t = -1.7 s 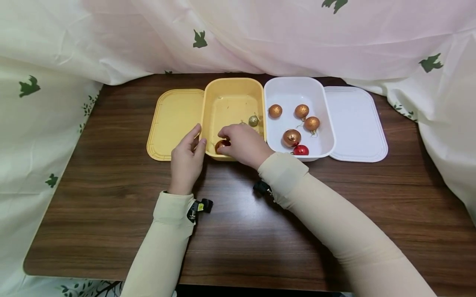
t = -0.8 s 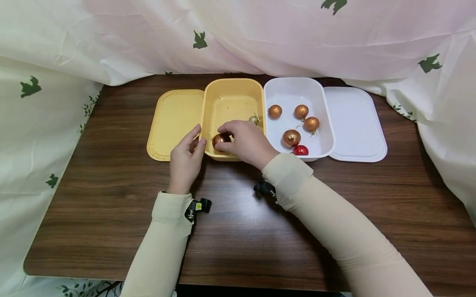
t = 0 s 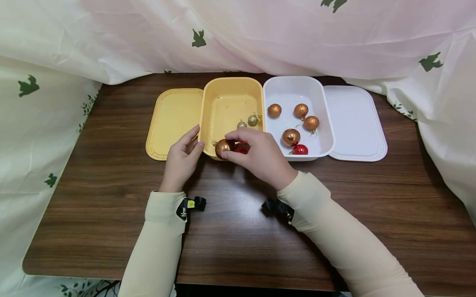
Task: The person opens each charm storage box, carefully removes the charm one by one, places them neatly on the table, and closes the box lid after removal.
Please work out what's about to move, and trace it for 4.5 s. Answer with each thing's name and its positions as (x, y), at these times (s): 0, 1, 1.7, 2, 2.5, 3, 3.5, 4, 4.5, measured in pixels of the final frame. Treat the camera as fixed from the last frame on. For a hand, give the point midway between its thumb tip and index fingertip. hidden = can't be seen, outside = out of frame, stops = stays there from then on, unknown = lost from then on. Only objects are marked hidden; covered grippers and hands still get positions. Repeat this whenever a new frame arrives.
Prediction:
shiny copper ball ornament: (223, 148) (217, 176) (218, 178) (217, 177) (217, 170) stops
right hand: (225, 147) (219, 177) (219, 178) (219, 178) (221, 170) (227, 151) (234, 144) (246, 149) (244, 151)

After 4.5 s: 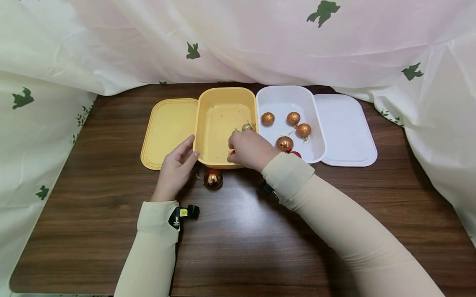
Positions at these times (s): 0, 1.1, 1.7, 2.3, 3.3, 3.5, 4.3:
shiny red ball ornament: (235, 153) (230, 152) (232, 167) (231, 177) (231, 180) (231, 180) (226, 183)
right hand: (239, 157) (227, 149) (230, 165) (228, 176) stops

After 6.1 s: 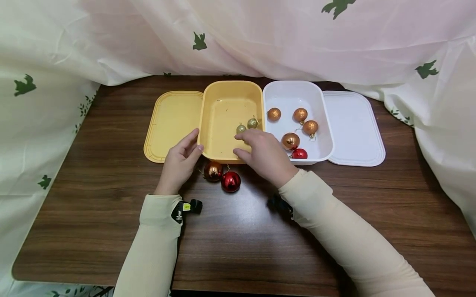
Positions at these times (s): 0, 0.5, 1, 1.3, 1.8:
right hand: (238, 144) (239, 138) (247, 139) (248, 135) unknown

